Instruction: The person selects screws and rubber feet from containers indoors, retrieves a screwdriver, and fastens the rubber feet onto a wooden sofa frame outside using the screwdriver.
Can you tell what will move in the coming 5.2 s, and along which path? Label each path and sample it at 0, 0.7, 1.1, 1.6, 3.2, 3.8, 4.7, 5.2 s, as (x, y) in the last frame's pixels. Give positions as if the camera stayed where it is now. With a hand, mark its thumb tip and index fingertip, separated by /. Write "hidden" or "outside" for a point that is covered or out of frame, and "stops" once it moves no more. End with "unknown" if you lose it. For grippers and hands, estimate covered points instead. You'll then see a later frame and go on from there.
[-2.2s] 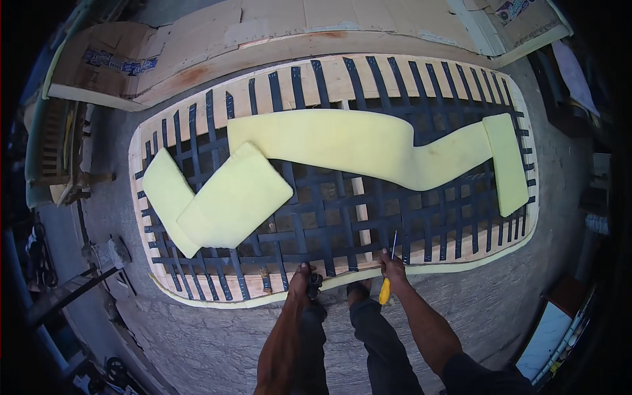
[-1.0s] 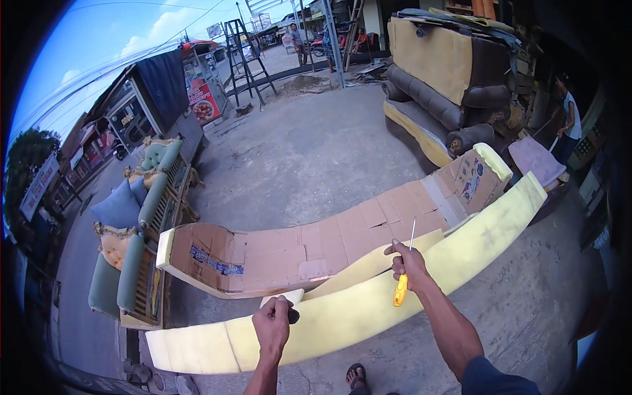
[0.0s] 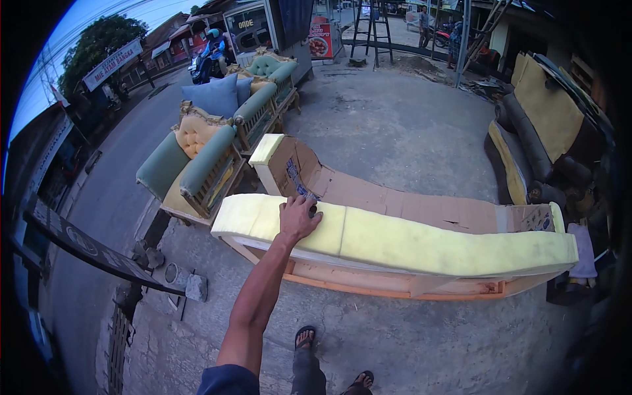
wooden sofa frame with black webbing and yellow foam: (390, 252) (390, 252) (390, 252) (300, 211) (293, 240) stops
yellow-handled screwdriver: (420, 322) (306, 379) (295, 344) (298, 245) (295, 313) (285, 318) (269, 304) (260, 312)
left hand: (325, 207)/(320, 197) (235, 272)/(236, 259) (277, 201)/(283, 192) (272, 187)/(278, 181) (278, 288)/(279, 287) (273, 285)/(276, 286) (269, 291)/(271, 294) (265, 283)/(267, 285)
right hand: outside (300, 349)/(302, 360) (317, 321)/(314, 323) (326, 225)/(327, 227) (294, 314)/(296, 314) (283, 316)/(286, 318) (267, 298)/(269, 301) (264, 306)/(264, 308)

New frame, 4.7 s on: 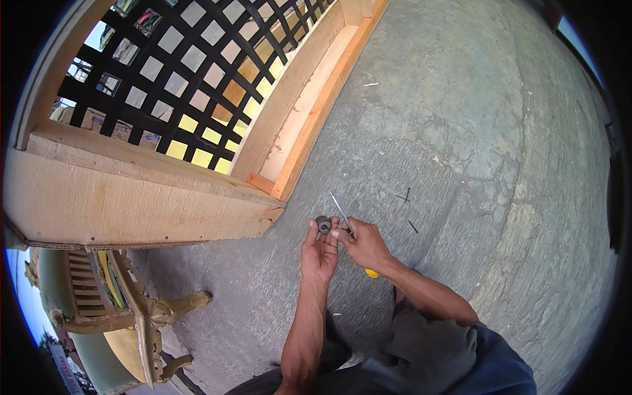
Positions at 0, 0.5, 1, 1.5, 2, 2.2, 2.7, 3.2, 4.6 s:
yellow-handled screwdriver: (352, 230) (373, 269) (334, 271) (307, 268) (319, 257) (325, 261) (318, 249) (315, 246) (315, 243)
black rubber foot: (323, 225) (297, 241) (273, 237) (253, 233) (274, 227) (282, 229) (278, 221) (273, 218) (269, 214)
left hand: (310, 220)/(322, 218) (288, 232)/(296, 231) (265, 226)/(272, 223) (254, 223)/(263, 217) (269, 221)/(277, 214) (274, 221)/(284, 217) (272, 213)/(280, 212) (268, 209)/(276, 209) (262, 208)/(272, 206)
right hand: (333, 231)/(342, 229) (357, 251)/(361, 256) (334, 278)/(329, 256) (312, 274)/(303, 256) (325, 262)/(315, 244) (328, 264)/(321, 248) (318, 253)/(319, 246) (315, 248)/(316, 241) (315, 247)/(321, 245)

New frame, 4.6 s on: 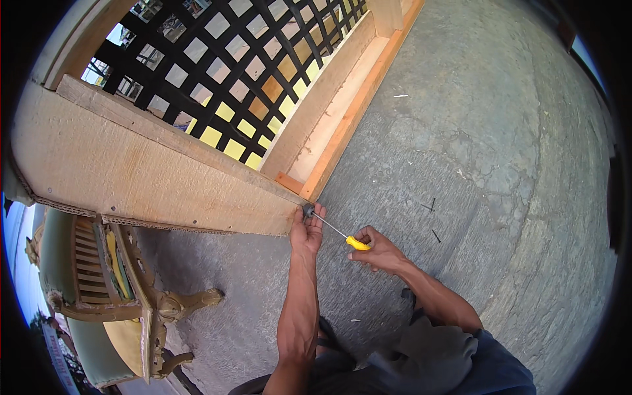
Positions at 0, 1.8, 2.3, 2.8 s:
left hand: (297, 205)/(307, 204) (320, 217)/(324, 214) (314, 213)/(316, 213) (311, 212)/(314, 212)

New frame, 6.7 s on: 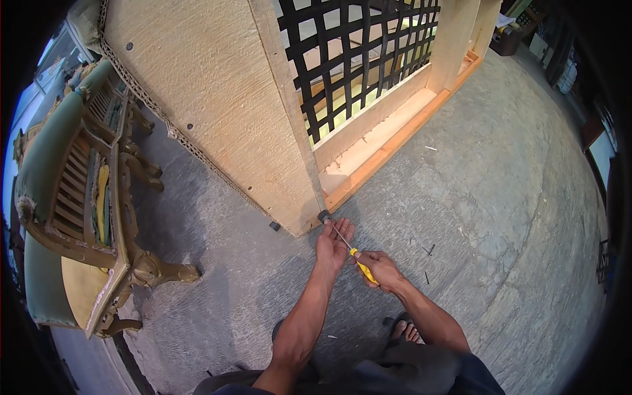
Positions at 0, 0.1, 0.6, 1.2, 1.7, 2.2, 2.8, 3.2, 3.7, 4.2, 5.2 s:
yellow-handled screwdriver: (357, 257) (362, 255) (355, 250) (358, 249) (362, 247) (366, 245) (357, 247) (359, 248) (440, 262) (444, 272) (454, 262)
black rubber foot: hidden hidden hidden hidden hidden hidden hidden hidden hidden (414, 286) (429, 251)
black screw: (427, 277) (427, 277) (427, 277) (427, 277) (427, 277) (427, 277) (427, 277) (427, 277) (427, 277) (431, 264) (433, 255)
left hand: (328, 218)/(335, 217) (325, 218)/(332, 217) (320, 218)/(322, 215) (323, 215)/(325, 211) (324, 214)/(327, 211) (326, 213)/(328, 209) (322, 213)/(324, 210) (326, 214)/(328, 212) (387, 245)/(385, 244) (415, 278)/(411, 277) (429, 258)/(434, 240)
right hand: (358, 255)/(359, 255) (359, 254)/(359, 255) (355, 258)/(361, 250) (358, 254)/(361, 254) (362, 254)/(365, 245) (367, 246)/(367, 241) (358, 249)/(362, 242) (357, 251)/(362, 242) (430, 265)/(435, 259) (433, 265)/(434, 267) (446, 254)/(443, 254)

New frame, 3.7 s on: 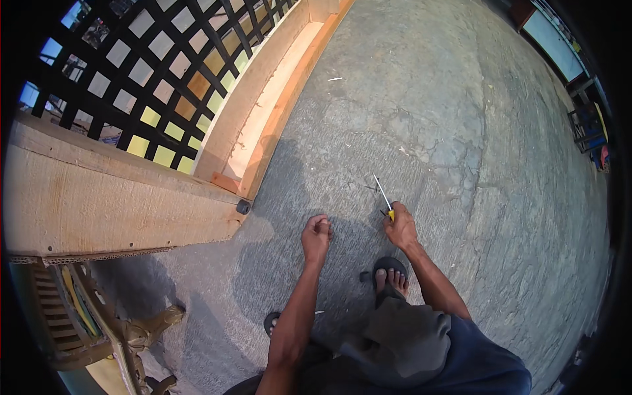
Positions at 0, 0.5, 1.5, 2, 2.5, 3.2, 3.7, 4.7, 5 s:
yellow-handled screwdriver: (391, 212) (399, 223) (394, 224) (402, 271) (444, 142) (520, 269) hidden hidden hidden
black rubber foot: hidden (370, 250) (356, 220) (268, 227) hidden hidden hidden hidden hidden
black screw: (383, 213) (382, 217) (365, 222) hidden hidden hidden hidden hidden hidden
left hand: (320, 218)/(320, 216) (368, 241)/(364, 240) (364, 226)/(357, 207) (384, 292)/(383, 273) unknown
right hand: (380, 219)/(385, 210) (383, 220)/(386, 220) (378, 220)/(377, 219) (378, 269)/(372, 258) (437, 160)/(405, 120) (519, 316)/(474, 259) unknown

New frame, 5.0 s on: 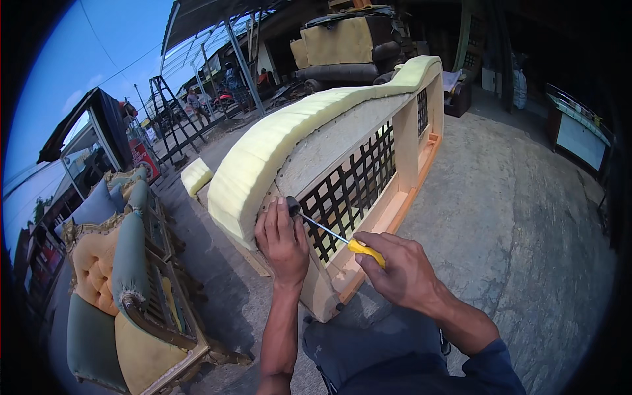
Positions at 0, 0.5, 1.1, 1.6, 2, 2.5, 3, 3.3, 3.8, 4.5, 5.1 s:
yellow-handled screwdriver: (355, 247) (348, 251) (344, 260) (347, 242) (351, 247) (340, 244) (340, 244) (344, 245) (344, 242) (345, 247) (358, 246)
left hand: (294, 220)/(286, 202) (308, 223)/(316, 216) (302, 224)/(309, 221) (298, 216)/(305, 210) (303, 217)/(309, 210) (299, 215)/(302, 216) (306, 218)/(314, 214) (305, 218)/(313, 211) (302, 212)/(311, 210) (292, 223)/(279, 201) (289, 214)/(290, 196)
right hand: (366, 256)/(363, 236) (361, 275)/(368, 253) (363, 283)/(379, 264) (372, 270)/(383, 253) (378, 266)/(390, 255) (364, 277)/(378, 254) (365, 271)/(379, 247) (363, 269)/(378, 251) (372, 254)/(378, 252) (355, 272)/(365, 250) (368, 266)/(375, 247)

